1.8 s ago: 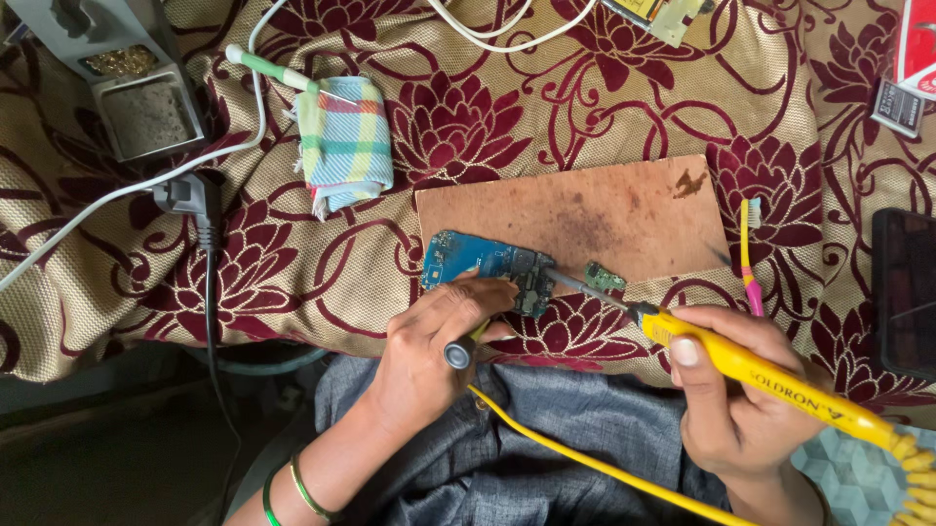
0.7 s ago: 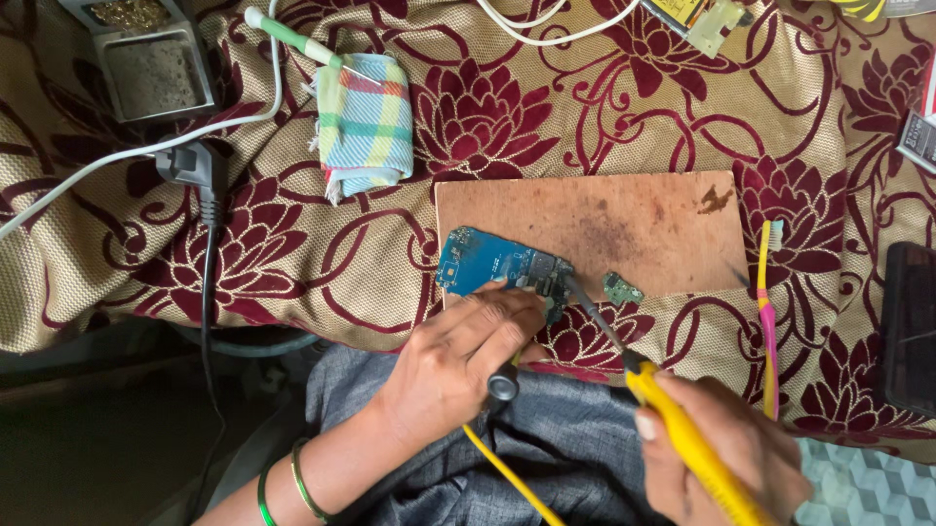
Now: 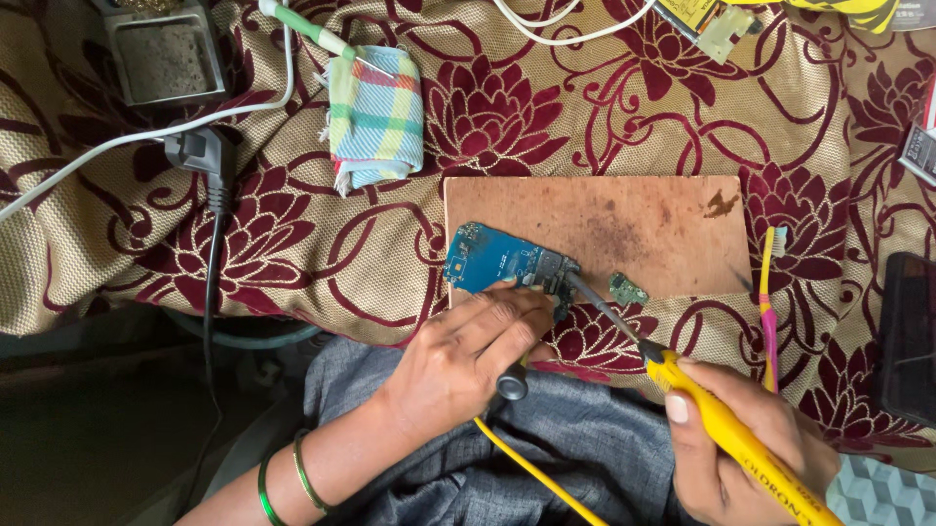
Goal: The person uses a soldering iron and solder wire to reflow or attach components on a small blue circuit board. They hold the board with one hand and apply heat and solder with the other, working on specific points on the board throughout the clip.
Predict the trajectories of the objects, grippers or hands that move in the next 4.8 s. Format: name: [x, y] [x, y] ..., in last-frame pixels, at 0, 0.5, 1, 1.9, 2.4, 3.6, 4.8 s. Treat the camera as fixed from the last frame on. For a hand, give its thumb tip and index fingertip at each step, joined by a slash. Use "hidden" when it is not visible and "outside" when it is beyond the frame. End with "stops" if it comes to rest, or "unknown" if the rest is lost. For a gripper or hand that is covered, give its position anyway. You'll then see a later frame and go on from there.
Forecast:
yellow soldering iron: [717, 421] [757, 389] [757, 385] [766, 362] [783, 373] outside [884, 333]
yellow and black screwdriver: [515, 378] [513, 387] [516, 396] [520, 407] [515, 403] [498, 409] [495, 407]
left hand: [544, 351]/[547, 313] [548, 355]/[547, 316] [552, 356]/[548, 325] [554, 364]/[547, 334] [552, 363]/[546, 327] [543, 368]/[536, 334] [542, 368]/[530, 338]
right hand: [679, 403]/[701, 370] [730, 365]/[736, 345] [717, 355]/[729, 337] [741, 345]/[752, 320] [753, 351]/[767, 329] outside/[929, 317] [933, 321]/[881, 312]

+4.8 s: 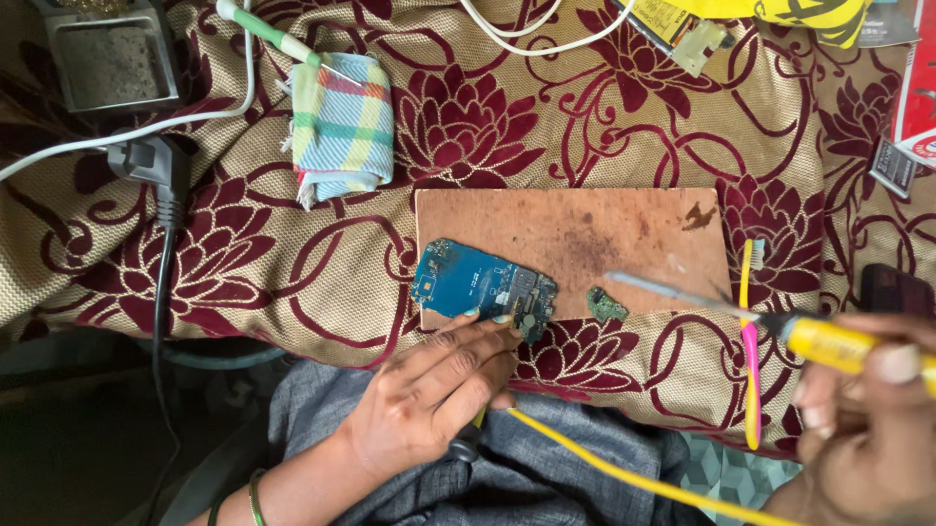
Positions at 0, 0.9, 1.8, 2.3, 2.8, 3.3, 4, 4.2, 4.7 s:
yellow soldering iron: [856, 351] [709, 429] [699, 345] [675, 273] [688, 238] [691, 225] [682, 268] [728, 223] [767, 258]
yellow and black screwdriver: [469, 435] [477, 435] [474, 428] [466, 422] [455, 406] [450, 405] [442, 395] [440, 386] [434, 373]
left hand: [518, 392]/[506, 360] [522, 390]/[512, 358] [513, 377]/[512, 347] [510, 375]/[510, 347] [501, 373]/[503, 341] [502, 367]/[500, 337] [495, 361]/[494, 339] [489, 359]/[492, 337] [488, 351]/[489, 330]
right hand: [903, 340]/[852, 330] [675, 395]/[696, 376] [629, 324]/[641, 307] [605, 276]/[624, 281] [615, 260]/[633, 258] [611, 252]/[652, 255] [613, 279]/[652, 324] [651, 239]/[663, 262] [702, 254]/[686, 274]

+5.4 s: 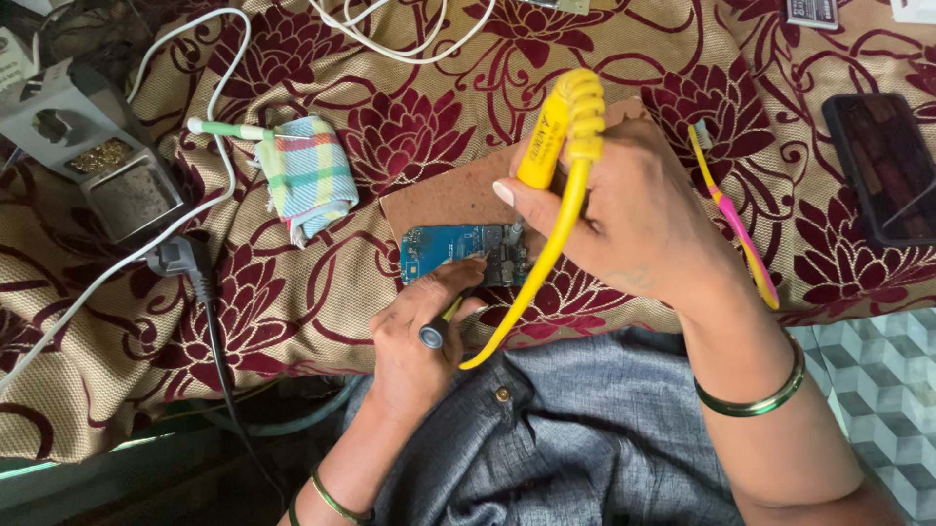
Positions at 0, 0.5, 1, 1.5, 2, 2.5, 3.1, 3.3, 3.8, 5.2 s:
yellow soldering iron: [541, 155] [534, 171] [535, 157] [531, 148] [571, 141] [626, 176] [692, 234] [691, 236] [693, 248] [699, 242]
right hand: [505, 196]/[538, 205] [498, 199]/[531, 202] [499, 188]/[538, 197] [498, 185]/[525, 183] [527, 182]/[557, 180] [573, 186]/[576, 200] [632, 226]/[629, 216] [632, 227]/[628, 218] [635, 248]/[630, 225] [640, 256]/[640, 233]

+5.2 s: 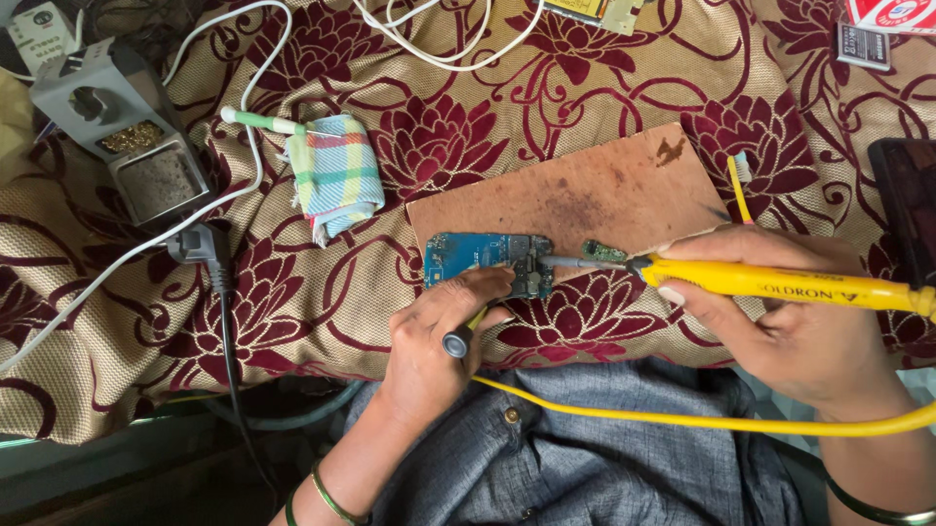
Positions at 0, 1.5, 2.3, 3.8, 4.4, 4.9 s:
yellow soldering iron: [746, 279] [717, 333] [748, 292] [757, 266] [856, 212] [868, 156]
yellow and black screwdriver: [464, 335] [483, 354] hidden [456, 332] stops
right hand: [680, 288]/[682, 264] [645, 315]/[649, 284] [691, 279]/[691, 262] [694, 279]/[685, 247] [811, 201]/[805, 180] [821, 140]/[828, 131]

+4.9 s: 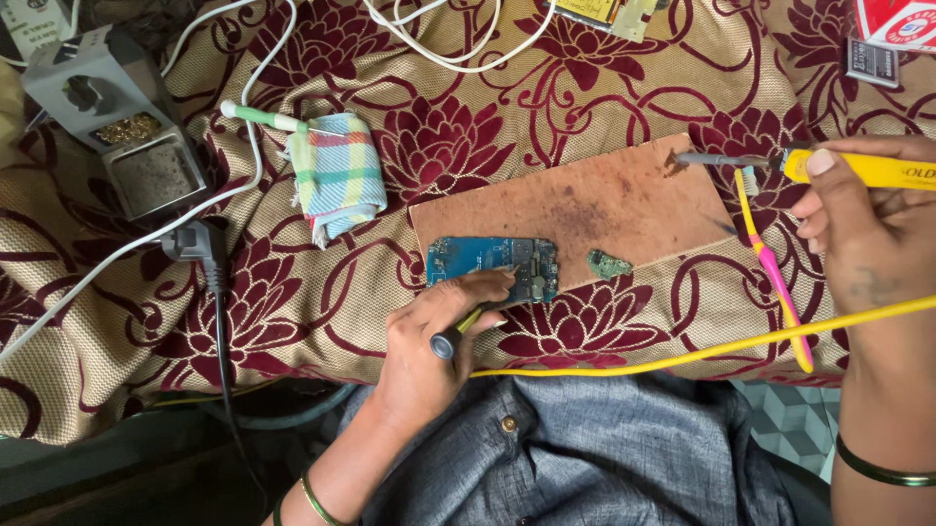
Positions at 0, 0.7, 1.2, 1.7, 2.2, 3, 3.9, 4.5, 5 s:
yellow soldering iron: [870, 171] [870, 173] [877, 165] [774, 245] [765, 255] [753, 274] [771, 240] [747, 283] [749, 280]
right hand: [824, 154]/[831, 146] [821, 152]/[818, 153] [896, 154]/[863, 164] [724, 238]/[712, 229] [710, 254]/[702, 237] [691, 264]/[696, 243] [722, 230]/[713, 236] [684, 280]/[683, 250] [684, 274]/[684, 248]

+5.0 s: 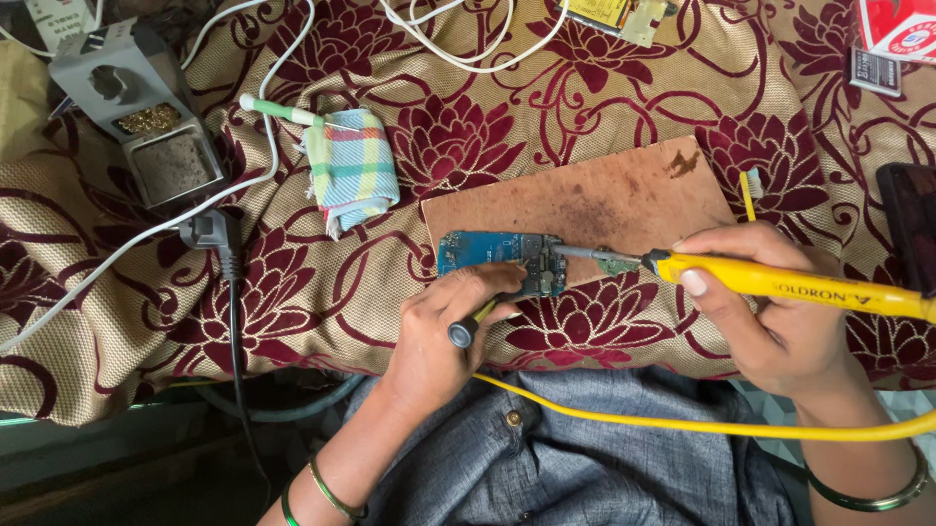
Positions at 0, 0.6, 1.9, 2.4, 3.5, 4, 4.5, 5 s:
yellow soldering iron: [753, 281] [747, 290] [753, 267] [772, 259] [756, 278] [761, 248] [757, 262] [761, 271]
right hand: [691, 274]/[690, 248] [689, 278]/[689, 253] [690, 255]/[690, 239] [715, 250]/[714, 244] [696, 273]/[690, 253] [697, 251]/[699, 248] [691, 272]/[691, 247] [701, 286]/[693, 249]

